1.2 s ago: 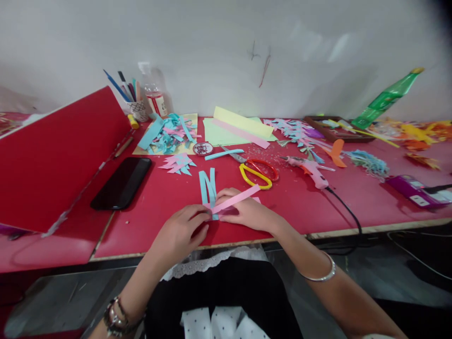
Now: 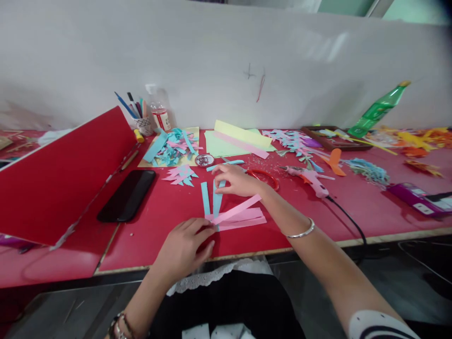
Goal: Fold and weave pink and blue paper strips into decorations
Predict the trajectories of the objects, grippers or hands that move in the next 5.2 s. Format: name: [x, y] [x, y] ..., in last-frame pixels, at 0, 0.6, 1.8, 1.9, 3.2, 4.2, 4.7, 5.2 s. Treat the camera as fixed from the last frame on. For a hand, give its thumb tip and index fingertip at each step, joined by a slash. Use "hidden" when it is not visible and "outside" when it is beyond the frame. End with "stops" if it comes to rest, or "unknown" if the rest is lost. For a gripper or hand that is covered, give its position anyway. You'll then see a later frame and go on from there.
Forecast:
left hand: [210, 240]/[217, 232] [209, 241]/[217, 230] [209, 243]/[217, 231] [209, 243]/[217, 231] [209, 245]/[218, 233] [207, 228]/[213, 228] stops
right hand: [215, 192]/[218, 190] [216, 195]/[212, 188] [218, 188]/[219, 186] [217, 186]/[216, 185] [211, 191]/[206, 184] [215, 233]/[212, 220] [215, 231]/[214, 220] [216, 230]/[215, 217]

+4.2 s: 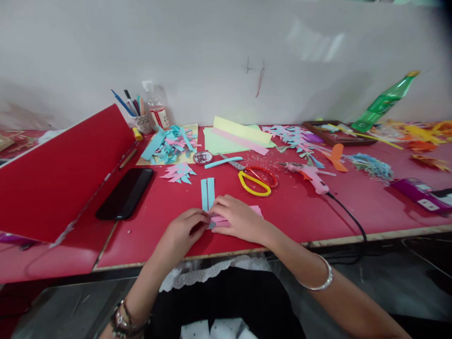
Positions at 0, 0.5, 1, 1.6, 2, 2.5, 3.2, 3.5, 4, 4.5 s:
left hand: [204, 226]/[210, 225] [203, 226]/[211, 223] [203, 225]/[212, 220] [206, 225]/[211, 218] [205, 225]/[210, 218] [205, 225]/[208, 217] [203, 223]/[211, 214] [205, 224]/[214, 217] [207, 228]/[215, 216] [203, 220]/[210, 207]
right hand: [212, 230]/[210, 217] [212, 229]/[211, 217] [213, 227]/[212, 214] [215, 229]/[212, 216] [215, 229]/[210, 215] [215, 228]/[211, 213] [216, 228]/[215, 211] [217, 228]/[215, 212] [218, 225]/[213, 209] [219, 224]/[214, 205]

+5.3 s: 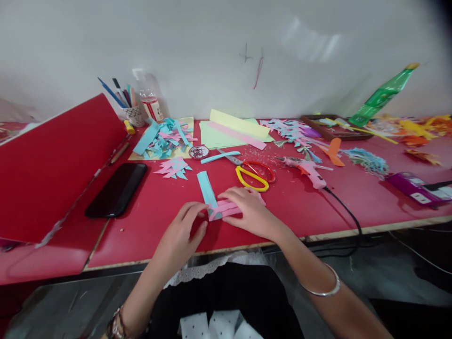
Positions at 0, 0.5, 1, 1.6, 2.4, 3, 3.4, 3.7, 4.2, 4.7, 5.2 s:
left hand: [204, 222]/[209, 208] [214, 237]/[215, 213] [215, 240]/[218, 215] [221, 239]/[221, 215] [217, 213]/[216, 216] [216, 213]/[217, 209] [215, 213]/[216, 203] [215, 213]/[216, 207] [213, 201]/[212, 207] [212, 196]/[215, 202] [209, 200]/[217, 200]
right hand: [225, 217]/[218, 200] [225, 213]/[214, 205] [220, 217]/[212, 204] [231, 214]/[226, 200] [245, 200]/[248, 205] [252, 196]/[243, 193] [247, 190]/[241, 187] [225, 189]/[219, 182] [221, 197]/[213, 188] [245, 214]/[239, 206] [248, 212]/[243, 206]

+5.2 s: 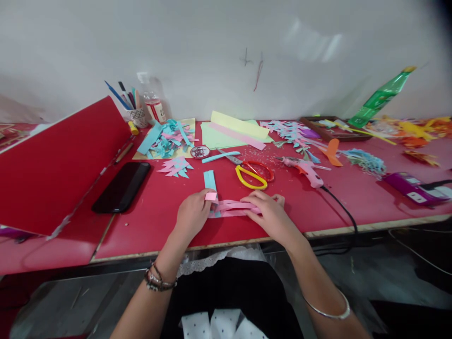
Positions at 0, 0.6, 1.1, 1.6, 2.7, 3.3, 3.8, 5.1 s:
left hand: [209, 198]/[217, 197] [210, 195]/[216, 200] [211, 194]/[217, 200] [213, 194]/[217, 198] [210, 194]/[216, 194] [209, 194]/[217, 193] [206, 195]/[215, 195] [218, 208]/[220, 198]
right hand: [247, 209]/[242, 203] [258, 197]/[247, 198] [262, 198]/[243, 189] [238, 198]/[237, 175] [233, 206]/[230, 194] [231, 207]/[224, 195] [235, 204]/[223, 193] [270, 196]/[264, 185]

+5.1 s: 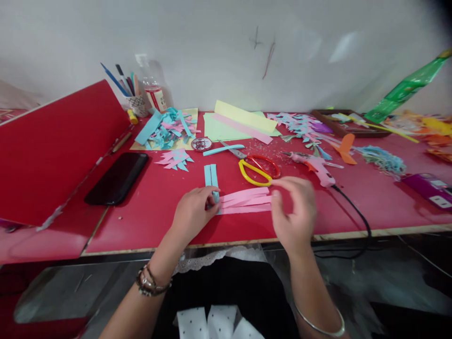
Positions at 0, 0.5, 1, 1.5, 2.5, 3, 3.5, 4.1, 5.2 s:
pink and blue woven paper strips: [227, 202] [225, 202] [225, 201] [224, 198] [220, 202] [219, 201] [217, 195] [219, 200] [217, 194]
left hand: [218, 205]/[220, 195] [217, 206]/[220, 195] [217, 205]/[220, 194] [222, 205]/[218, 197] [212, 191]/[218, 183] [215, 192]/[218, 192] [219, 197]/[211, 208] [213, 195]/[214, 203] [214, 197]/[212, 208]
right hand: [276, 195]/[269, 182] [238, 195]/[234, 192] [238, 200]/[233, 196] [230, 190]/[221, 187] [242, 197]/[235, 202] [229, 189]/[229, 198] [222, 189]/[218, 179] [254, 213]/[252, 202] [223, 190]/[218, 191]

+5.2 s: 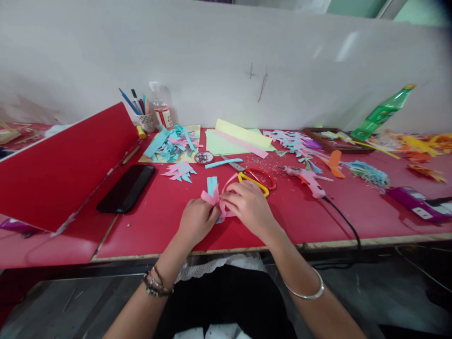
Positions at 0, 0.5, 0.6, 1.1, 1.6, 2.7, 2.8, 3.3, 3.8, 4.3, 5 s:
long light blue paper strip: [224, 162] [224, 162] [224, 162] [224, 162] [223, 162] [229, 158] [237, 146] [276, 163] [274, 218] [247, 247] [236, 243]
right hand: [224, 200]/[221, 200] [223, 199]/[211, 194] [221, 201]/[209, 194] [243, 161]/[232, 153] [239, 162]/[235, 157] [241, 159]/[241, 160] [244, 154]/[245, 157] [278, 168]/[277, 168] [274, 222]/[273, 221] [252, 238]/[246, 240] [241, 233]/[232, 235]

